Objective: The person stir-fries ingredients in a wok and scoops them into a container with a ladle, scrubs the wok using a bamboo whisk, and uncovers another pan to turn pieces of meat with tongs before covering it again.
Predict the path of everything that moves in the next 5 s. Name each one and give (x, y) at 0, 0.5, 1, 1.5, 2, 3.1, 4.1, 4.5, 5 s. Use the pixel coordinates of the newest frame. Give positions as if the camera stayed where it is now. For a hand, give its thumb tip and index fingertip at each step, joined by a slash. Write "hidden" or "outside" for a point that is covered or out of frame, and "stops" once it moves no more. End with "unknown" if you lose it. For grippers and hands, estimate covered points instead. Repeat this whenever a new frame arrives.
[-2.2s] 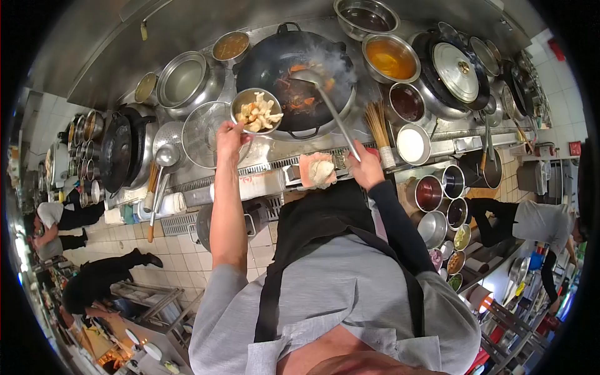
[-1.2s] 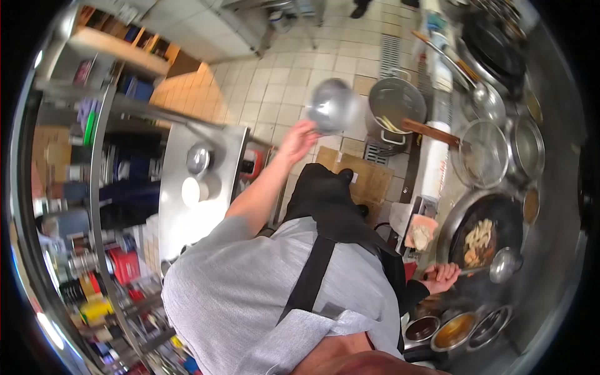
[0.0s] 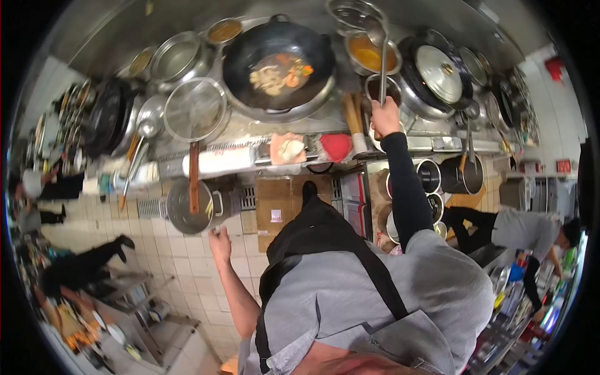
long steel ladle: (383, 66) (392, 62) (315, 52) (293, 94) (298, 80) (300, 102) (301, 92) (295, 80) (283, 88)
black wok: (278, 67) (278, 67) (278, 67) (278, 67) (278, 67) (272, 90) (270, 68) (273, 61) (273, 61)
wadded white cloth: (292, 148) (292, 148) (291, 143) (248, 156) (262, 125) (265, 129) (259, 121) (263, 152) (237, 176)
left hand: (224, 226)/(216, 227) (279, 142)/(266, 140) (297, 149)/(282, 145) (249, 148)/(257, 147) (253, 110)/(268, 117) (274, 122)/(274, 126) (270, 118)/(271, 120) (265, 137)/(270, 145) (239, 165)/(246, 168)
right hand: (372, 101)/(376, 106) (394, 92)/(398, 93) (325, 89)/(326, 88) (309, 134)/(312, 128) (316, 118)/(320, 111) (339, 142)/(338, 127) (334, 138)/(333, 123) (308, 115)/(312, 108) (304, 123)/(305, 114)

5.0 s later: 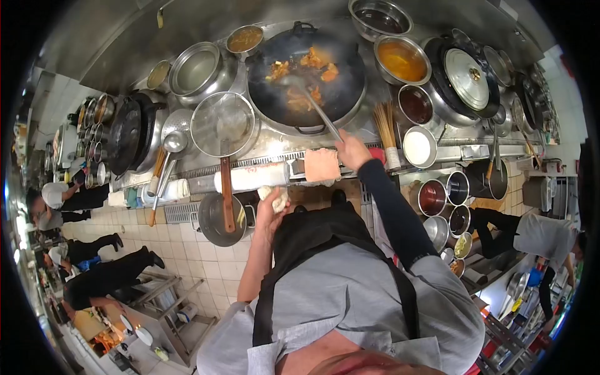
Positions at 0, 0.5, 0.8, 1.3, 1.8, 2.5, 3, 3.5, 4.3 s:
long steel ladle: (317, 108) (323, 118) (350, 137) (346, 134) (347, 126) (352, 112) (347, 102) (355, 117) (333, 140)
black wok: (306, 79) (309, 79) (311, 103) (309, 110) (312, 113) (309, 78) (314, 76) (318, 83) (303, 106)
wadded white cloth: (274, 199) (302, 130) (301, 137) (304, 155) (307, 155) (304, 132) (287, 201) (309, 133) (292, 139)
left hand: (275, 188)/(283, 189) (308, 121)/(308, 126) (312, 132)/(311, 133) (313, 149)/(312, 150) (316, 148)/(316, 150) (310, 122)/(312, 128) (290, 189)/(296, 192) (316, 131)/(316, 133) (301, 140)/(301, 142)
right hand: (341, 145)/(341, 134) (348, 153)/(350, 144) (393, 176)/(385, 161) (384, 174)/(380, 153) (387, 168)/(385, 151) (372, 147)/(373, 141) (364, 131)/(364, 123) (384, 167)/(382, 148) (363, 180)/(363, 164)

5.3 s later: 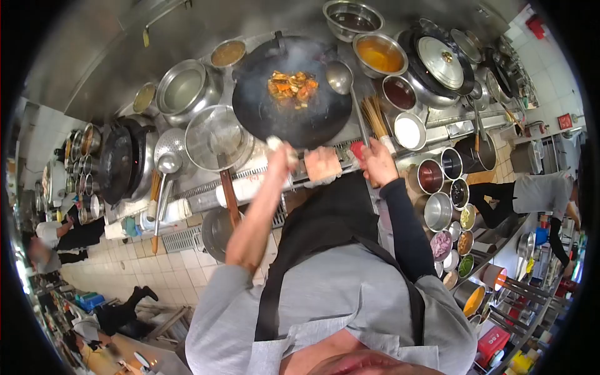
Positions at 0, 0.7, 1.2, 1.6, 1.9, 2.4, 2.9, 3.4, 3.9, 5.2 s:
long steel ladle: (357, 111) (352, 213) (375, 301) (351, 340) (347, 373) outside outside outside (368, 348) (347, 358)
black wok: (292, 94) (307, 182) (360, 264) (357, 305) (362, 339) (367, 347) (364, 338) (370, 347) (370, 348) (364, 332)
wadded white cloth: (280, 146) (269, 231) (297, 271) (299, 283) (317, 303) (327, 312) (319, 310) (329, 319) (330, 320) (313, 310)
left hand: (291, 149)/(291, 150) (279, 231)/(278, 230) (302, 275)/(301, 273) (302, 289)/(302, 289) (317, 310)/(317, 308) (325, 319)/(326, 316) (319, 316)/(319, 313) (330, 325)/(328, 323) (330, 327)/(329, 323) (313, 315)/(310, 315)
right hand: (362, 148)/(362, 150) (368, 251)/(358, 246) (361, 330)/(360, 331) (336, 362)/(333, 357) outside outside outside outside (334, 365)/(348, 362) outside/(319, 371)

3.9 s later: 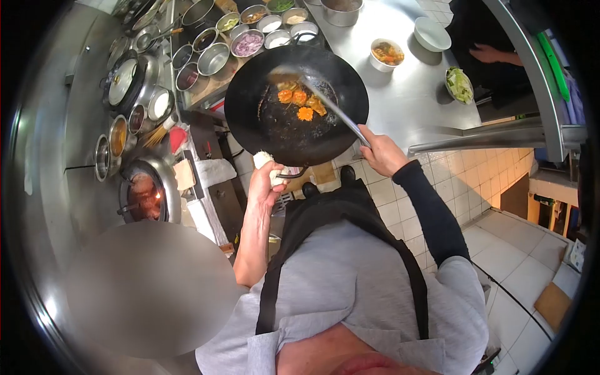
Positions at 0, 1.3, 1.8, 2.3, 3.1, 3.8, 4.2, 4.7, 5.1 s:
long steel ladle: (328, 103) (321, 135) (405, 89) (415, 83) (317, 119) (279, 156) (298, 146) (268, 164) (272, 171)
black wok: (296, 106) (282, 123) (296, 109) (297, 107) (289, 108) (271, 130) (260, 149) (253, 133) (261, 157)
wadded white cloth: (268, 166) (258, 187) (268, 170) (271, 166) (271, 167) (264, 186) (249, 213) (247, 187) (238, 213)
left hand: (279, 165)/(279, 166) (267, 186)/(271, 188) (276, 168)/(279, 170) (280, 164)/(281, 165) (281, 163)/(280, 166) (273, 183)/(274, 184) (255, 209)/(256, 209) (262, 188)/(256, 184) (245, 210)/(246, 210)
right hand: (367, 148)/(365, 126) (365, 181)/(355, 175) (402, 127)/(414, 113) (405, 126)/(412, 116) (355, 159)/(354, 138) (328, 181)/(314, 181) (338, 173)/(329, 173) (318, 192)/(317, 195) (318, 201)/(308, 198)

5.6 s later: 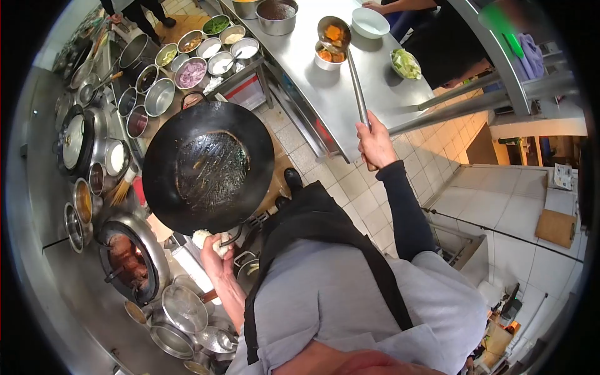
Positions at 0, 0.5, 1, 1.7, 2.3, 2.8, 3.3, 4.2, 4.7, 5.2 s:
long steel ladle: (356, 82) (365, 71) (270, 86) (91, 136) (112, 302) (124, 310) (153, 335) (102, 282) (129, 356) (151, 336)
black wok: (208, 168) (215, 112) (213, 124) (142, 269) (128, 261) stops
wadded white cloth: (209, 242) (203, 181) (197, 193) (153, 294) (139, 259) (269, 198) (267, 276) (170, 305) (209, 296) (242, 307)
mesh strainer with wooden handle: (185, 308) (185, 308) (185, 308) (185, 308) (185, 308) (185, 308) (185, 308) (153, 314) (185, 310) (184, 310)
left hand: (214, 235)/(221, 234) (210, 176)/(217, 179) (199, 187)/(206, 186) (149, 286)/(152, 288) (133, 258)/(137, 254) (262, 208)/(265, 205) (262, 283)/(263, 276) (165, 300)/(172, 309) (204, 299)/(204, 293) (239, 312)/(236, 307)
right hand: (360, 126)/(360, 119) (367, 117)/(373, 107) (329, 134)/(308, 133) (132, 145)/(128, 141) (117, 287)/(116, 286) (129, 301)/(127, 300) (153, 329)/(152, 327) (106, 257)/(103, 256) (131, 347)/(131, 344) (161, 330)/(162, 328)

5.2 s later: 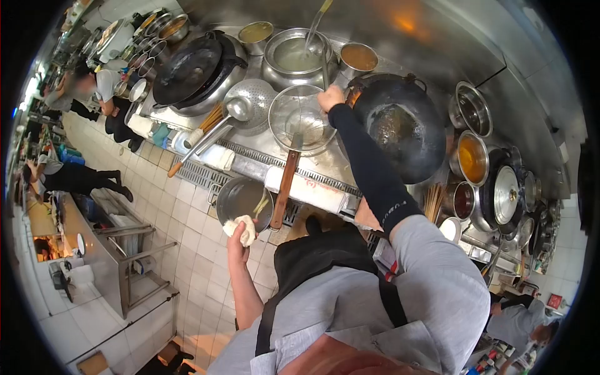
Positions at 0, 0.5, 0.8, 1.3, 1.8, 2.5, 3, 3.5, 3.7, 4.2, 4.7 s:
long steel ladle: (324, 69) (350, 87) (406, 132) (389, 168) (403, 166) (399, 163) (402, 168) (404, 175) (409, 178) (409, 170) (382, 167)
wadded white cloth: (242, 229) (267, 206) (306, 192) (375, 192) (383, 196) (379, 197) (380, 197) (384, 197) (391, 193) (388, 183) (361, 212)
bamboo whisk: (433, 202) (433, 202) (432, 203) (431, 206) (426, 206) (429, 204) (407, 129) (404, 138) (400, 141) (402, 129) (399, 153)
left hand: (241, 223)/(247, 218) (271, 200)/(278, 197) (311, 186)/(321, 184) (375, 182)/(383, 189) (397, 195)/(387, 200) (388, 193)/(382, 199) (390, 192)/(383, 201) (387, 193)/(385, 203) (390, 185)/(394, 196) (384, 171)/(393, 182) (365, 221)/(359, 205)
right hand: (315, 90)/(314, 95) (363, 116)/(353, 113) (422, 161)/(412, 159) (423, 221)/(426, 220) (420, 235)/(433, 227) (433, 233)/(437, 222) (434, 162)/(437, 150) (435, 159)/(434, 150) (432, 157)/(430, 153) (433, 147)/(431, 142) (431, 176)/(431, 165)

